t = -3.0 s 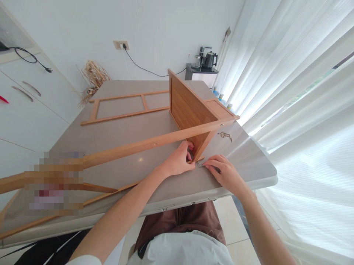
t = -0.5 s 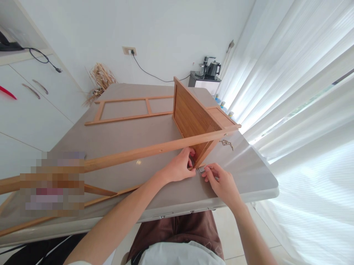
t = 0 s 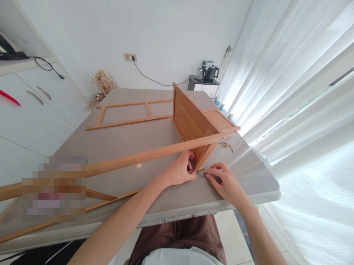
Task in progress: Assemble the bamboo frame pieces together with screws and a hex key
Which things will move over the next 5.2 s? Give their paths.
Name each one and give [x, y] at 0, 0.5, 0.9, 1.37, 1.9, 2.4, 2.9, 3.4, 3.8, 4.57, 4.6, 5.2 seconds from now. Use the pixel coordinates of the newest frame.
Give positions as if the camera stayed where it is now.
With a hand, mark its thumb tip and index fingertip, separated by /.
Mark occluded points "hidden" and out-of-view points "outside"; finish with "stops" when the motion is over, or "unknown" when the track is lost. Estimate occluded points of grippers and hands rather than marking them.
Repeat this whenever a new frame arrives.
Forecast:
right hand: [208, 175]/[204, 175] [208, 175]/[203, 177] [210, 177]/[205, 178] [208, 179]/[202, 180] [207, 175]/[202, 177] [206, 179]/[200, 179] [205, 178]/[199, 178] [203, 180]/[196, 180] [206, 173]/[204, 174] [208, 176]/[203, 177] stops

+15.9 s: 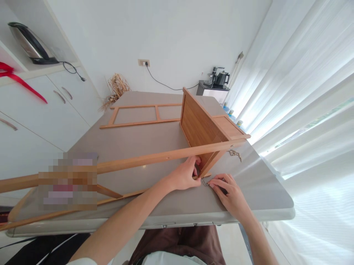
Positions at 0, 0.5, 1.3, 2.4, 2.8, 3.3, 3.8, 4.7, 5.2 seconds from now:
small metal hex key: [206, 184] [217, 184] [205, 183] stops
right hand: [213, 184]/[209, 185] [221, 185]/[217, 186] [210, 183]/[209, 184] [211, 183]/[210, 184] [210, 184]/[208, 184] [209, 185]/[206, 185] [210, 181]/[211, 185] [213, 183]/[209, 183] [215, 183]/[210, 185]

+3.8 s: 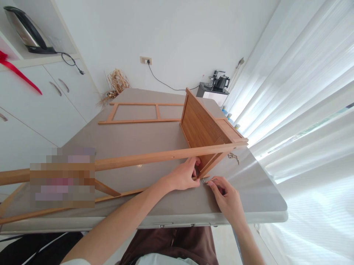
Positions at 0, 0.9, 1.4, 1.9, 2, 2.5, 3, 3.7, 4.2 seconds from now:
small metal hex key: [205, 183] [205, 185] [206, 184] [215, 183] [215, 181] [209, 183] [205, 183] stops
right hand: [210, 181]/[210, 186] [212, 183]/[208, 184] [214, 184]/[209, 185] [221, 186]/[216, 186] [219, 187]/[215, 186] [214, 184]/[211, 185] [210, 183]/[207, 185] [207, 186]/[204, 191] [208, 184]/[205, 184]

